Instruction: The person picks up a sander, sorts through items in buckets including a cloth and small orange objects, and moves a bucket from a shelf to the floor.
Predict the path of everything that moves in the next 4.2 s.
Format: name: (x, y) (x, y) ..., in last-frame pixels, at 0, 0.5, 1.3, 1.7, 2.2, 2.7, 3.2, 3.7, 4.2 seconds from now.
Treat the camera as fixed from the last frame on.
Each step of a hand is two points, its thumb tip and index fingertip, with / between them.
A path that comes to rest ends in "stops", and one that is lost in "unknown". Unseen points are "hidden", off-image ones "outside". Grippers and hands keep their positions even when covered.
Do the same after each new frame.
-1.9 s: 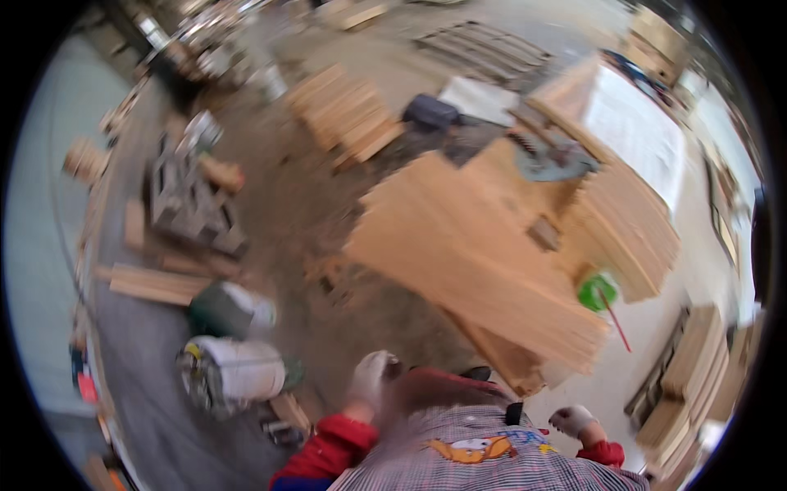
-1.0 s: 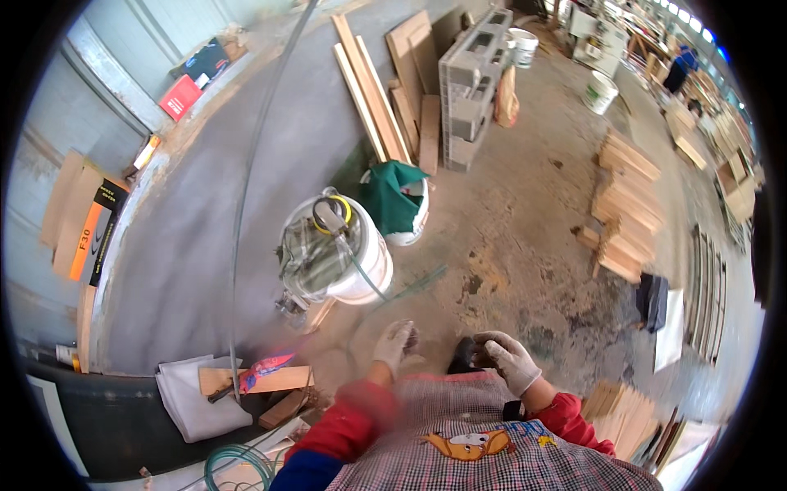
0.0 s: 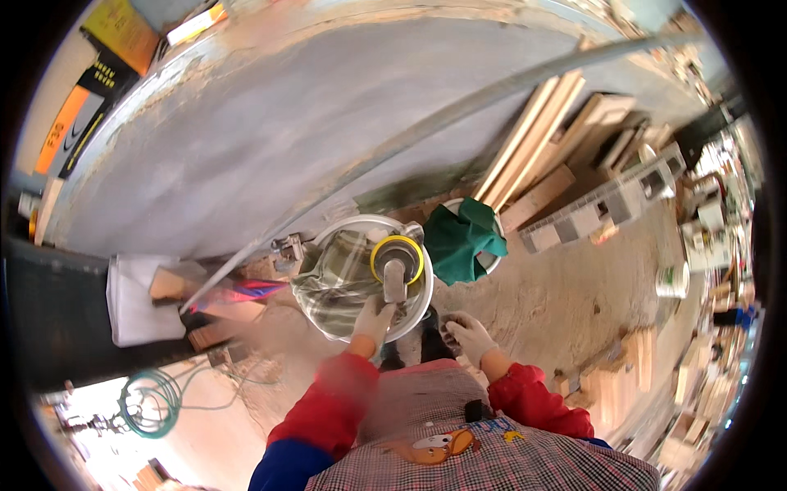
yellow and silver air sander: (396, 266) (396, 266) (360, 318) outside outside outside hidden hidden hidden
white bucket lid: (365, 280) (367, 284) (374, 273) (381, 240) (376, 227) (383, 260) (366, 351) (383, 405) (393, 425)
green plaid cloth: (339, 277) (339, 277) (337, 292) (366, 258) (366, 247) (365, 274) (351, 364) (389, 435) (399, 447)
stained white work glove: (467, 335) (446, 266) (455, 247) (450, 215) (451, 222) (452, 230) (432, 301) (419, 332) (406, 308)
left hand: (390, 306)/(385, 299) (335, 331)/(315, 329) (392, 347)/(377, 334) outside outside outside (340, 421)/(329, 414) (380, 459)/(378, 445) (394, 476)/(392, 461)
right hand: (448, 325)/(442, 321) (424, 269)/(427, 251) (434, 260)/(427, 241) (438, 230)/(430, 214) (432, 217)/(429, 211) (435, 235)/(432, 225) (414, 310)/(400, 292) (395, 346)/(391, 342) (396, 317)/(393, 309)

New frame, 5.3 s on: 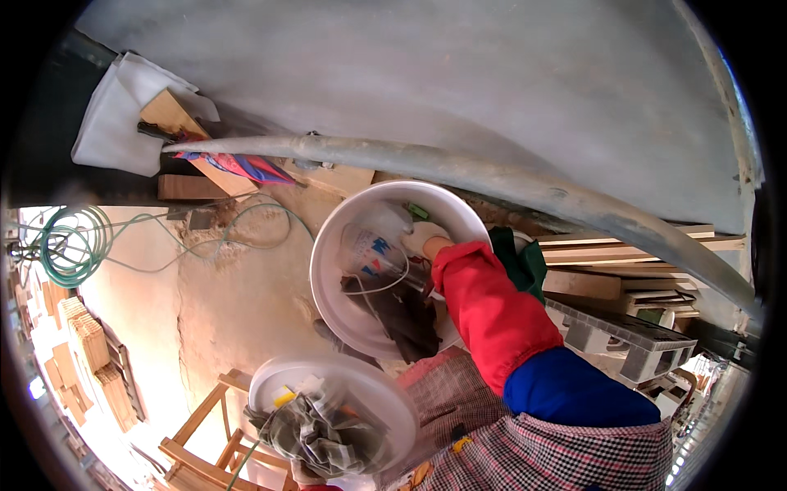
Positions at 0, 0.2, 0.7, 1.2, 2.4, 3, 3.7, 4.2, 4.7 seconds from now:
white bucket lid: (333, 416) (333, 414) (323, 410) (322, 410) (334, 413) (336, 412) (331, 398) outside outside
green plaid cloth: (318, 433) (318, 429) (307, 423) (305, 424) (316, 434) (312, 436) (323, 429) outside outside
white plastic bucket: (400, 270) (400, 270) (400, 270) (400, 270) (400, 270) (400, 270) (387, 258) (398, 257) (383, 294)
dark brown tote bag: (396, 313) (396, 313) (396, 313) (396, 313) (374, 312) (389, 274) (374, 303) (408, 316) (408, 316)
stained white work glove: (424, 239) (403, 257) (411, 296) (408, 315) (399, 293) (437, 253) (417, 291) (401, 220) (352, 336)
pack of blue face masks: (387, 223) (369, 235) (365, 288) (362, 308) (405, 228) stops
white charger with cable: (375, 285) (375, 285) hidden hidden hidden (393, 265) (373, 287) stops
left hand: (293, 448)/(303, 433) (292, 445)/(302, 431) (281, 437)/(292, 423) (277, 439)/(288, 424) (286, 447)/(296, 433) (289, 448)/(300, 435) (294, 456)/(299, 439) outside outside
right hand: (399, 237)/(409, 231) (375, 255)/(388, 242) (381, 318)/(384, 281) (383, 332)/(383, 303) (378, 302)/(371, 274) (429, 259)/(404, 245) (407, 297)/(381, 280) (375, 233)/(353, 217) (331, 345)/(311, 329)

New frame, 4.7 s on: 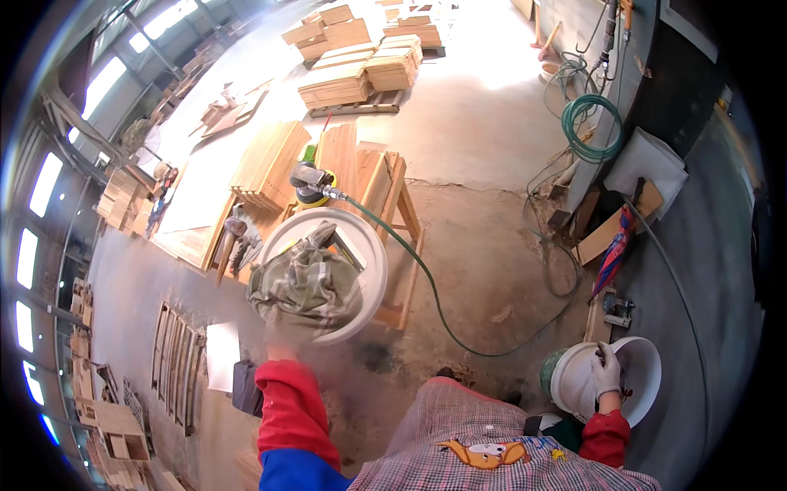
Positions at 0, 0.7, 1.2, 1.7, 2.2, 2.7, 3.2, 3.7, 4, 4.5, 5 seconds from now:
white bucket lid: (322, 275) (342, 263) (342, 263) hidden hidden hidden hidden hidden hidden hidden hidden
green plaid cloth: (305, 284) (332, 266) (332, 266) hidden hidden hidden hidden hidden hidden hidden hidden
dark brown tote bag: (605, 398) (605, 398) (605, 398) (605, 398) (611, 384) (626, 369) (642, 362) stops
stained white work glove: (605, 369) (520, 376) (550, 403) (596, 407) (597, 365) (632, 335) (640, 325) stops
orange and white rubber glove: hidden hidden hidden hidden hidden hidden hidden hidden (564, 381) (565, 384) (579, 394)
white charger with cable: (597, 374) (597, 374) (597, 374) (597, 374) (597, 374) (602, 377) (608, 380) (606, 375) (605, 373) (610, 377) (614, 368)
left hand: (270, 315)/(280, 308) (417, 320)/(430, 301) (556, 328)/(544, 336) (596, 357)/(586, 366) (601, 385)/(611, 369) (630, 331)/(638, 326) (640, 330)/(644, 324) (641, 333)/(648, 333) (638, 328)/(642, 324) stops
right hand: (596, 358)/(600, 344) (547, 348)/(494, 336) (569, 383)/(556, 360) (619, 385)/(606, 372) (597, 410)/(603, 402) (619, 405)/(618, 399) (575, 383)/(580, 379) (582, 371)/(585, 366) (569, 382)/(564, 381) (572, 386)/(571, 386) (574, 415)/(571, 410)

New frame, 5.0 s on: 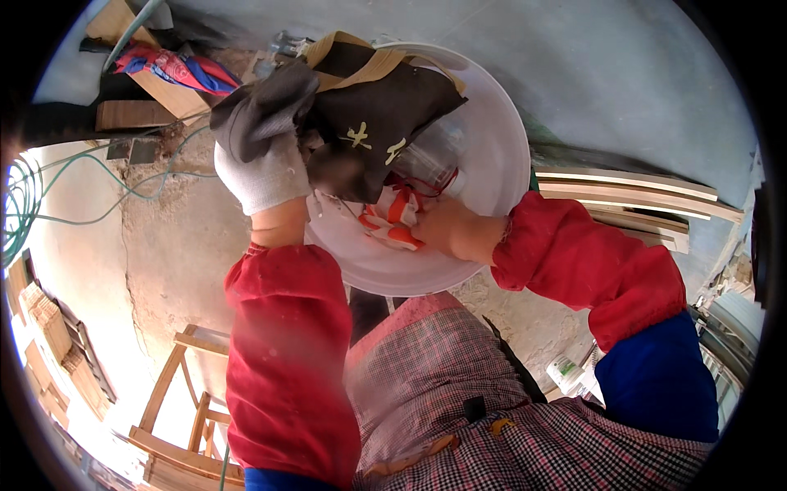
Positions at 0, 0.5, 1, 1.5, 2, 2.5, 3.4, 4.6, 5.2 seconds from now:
dark brown tote bag: (376, 118) (377, 115) (372, 114) (372, 113) (376, 115) (369, 115) (373, 111) (381, 206) (440, 260)
stained white work glove: (263, 110) (266, 110) (267, 110) (272, 108) (285, 107) (288, 106) (276, 115) (340, 239) hidden
orange and white rubber glove: (393, 218) (407, 214) (419, 170) (432, 170) (432, 170) (432, 170) (418, 194) (404, 120) (413, 190)
orange and white rubber glove: hidden hidden hidden hidden (439, 229) (434, 259) (429, 172) (411, 144) (443, 230)
white charger with cable: (357, 221) (373, 236) (376, 238) (368, 234) (373, 247) (374, 239) (377, 235) (344, 192) hidden
left hand: (282, 106)/(274, 86) (283, 107)/(271, 92) (288, 115)/(274, 89) (288, 114)/(278, 89) (289, 117)/(274, 93) (287, 122)/(275, 91) (293, 115)/(274, 96) (399, 251)/(395, 235) (385, 157)/(384, 148)
right hand: (430, 239)/(419, 234) (433, 215)/(427, 208) (450, 151)/(447, 141) (382, 229)/(378, 222) (447, 213)/(446, 210) (444, 246)/(437, 229) (460, 162)/(452, 149) (388, 123)/(400, 105) (404, 210)/(399, 178)

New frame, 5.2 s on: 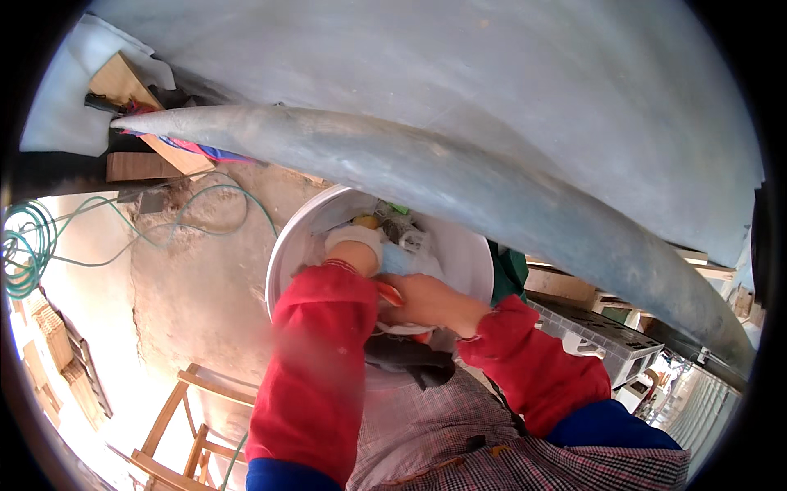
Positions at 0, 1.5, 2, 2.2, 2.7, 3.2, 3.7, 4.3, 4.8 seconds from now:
white plastic bucket: (380, 280) (378, 281) (375, 302) (355, 321) (365, 326) (372, 333) (378, 306) (390, 302) (393, 294)
dark brown tote bag: (407, 357) (417, 361) (413, 366) (395, 392) (398, 394) (404, 400) (394, 394) (414, 396) (416, 400)
stained white work glove: hidden (334, 311) (328, 317) hidden hidden hidden (325, 342) (349, 338) (351, 331)
orange and white rubber glove: (389, 293) (378, 250) (372, 249) hidden hidden hidden (416, 258) hidden hidden
pack of blue face masks: (396, 258) (420, 303) (413, 327) (410, 336) (404, 357) (416, 371) (424, 360) (434, 358) (436, 355)
left hand: (369, 253)/(371, 240) (392, 308)/(396, 290) (389, 317)/(394, 298) (378, 342)/(379, 329) (379, 349)/(382, 333) (387, 333)/(389, 314) (403, 313)/(395, 296) (419, 328)/(415, 323) (421, 319)/(415, 319)
right hand: (377, 316)/(377, 282) (396, 255)/(400, 252) (380, 260)/(387, 248) (378, 269)/(377, 250) (385, 286)/(387, 271) (393, 321)/(391, 309) (405, 289)/(400, 268) (405, 257)/(408, 255) (412, 272)/(421, 265)

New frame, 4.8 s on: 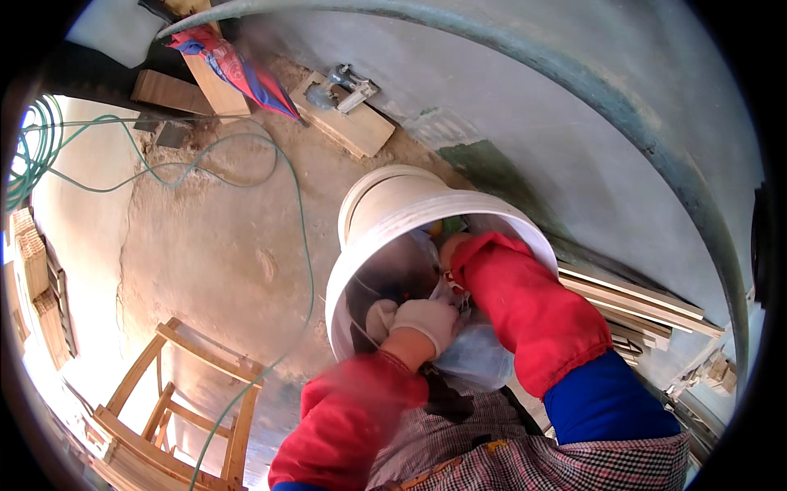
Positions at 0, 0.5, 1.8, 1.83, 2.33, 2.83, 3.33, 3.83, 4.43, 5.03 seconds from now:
white plastic bucket: (439, 288) (444, 274) (436, 274) (436, 274) (440, 269) (440, 269) (440, 269) (444, 268) (444, 264) (402, 308)
dark brown tote bag: (443, 399) (452, 383) (430, 364) (430, 364) (430, 364) (430, 364) (430, 364) (430, 364) (430, 364) (375, 364)
stained white work glove: (382, 319) (391, 305) (427, 309) (427, 309) (431, 300) (428, 296) hidden hidden hidden hidden
orange and white rubber glove: hidden hidden (484, 298) (484, 298) (470, 291) (471, 270) (471, 259) (442, 244) (444, 252) (476, 266)
orange and white rubber glove: hidden hidden (498, 311) (497, 310) (485, 298) (480, 281) (481, 279) (448, 261) hidden hidden
bunch of red paintbrushes: hidden (452, 241) (443, 220) (440, 222) (430, 225) (437, 220) (562, 276) (414, 247) (413, 240) (352, 263)
pack of blue face masks: (475, 356) (488, 338) (486, 343) (486, 343) (486, 343) (486, 343) (486, 343) (486, 343) (486, 343) (435, 365)
white charger with cable: hidden hidden hidden hidden hidden hidden (398, 314) (398, 314) (398, 314) (362, 374)
left hand: (461, 318)/(450, 317) (464, 305)/(456, 302) (436, 246)/(437, 242) (437, 245)/(438, 240) (445, 242)/(441, 234) (434, 233)/(423, 230) (291, 316)/(279, 284) (397, 357)/(372, 334) (405, 352)/(395, 327) (371, 421)/(359, 405)
right hand: (442, 269)/(449, 264) (486, 248)/(485, 244) (474, 255)/(475, 245) (474, 257)/(473, 247) (463, 255)/(458, 246) (467, 235)/(460, 224) (487, 249)/(484, 244) (466, 251)/(460, 233) (440, 247)/(435, 224) (398, 294)/(384, 263)

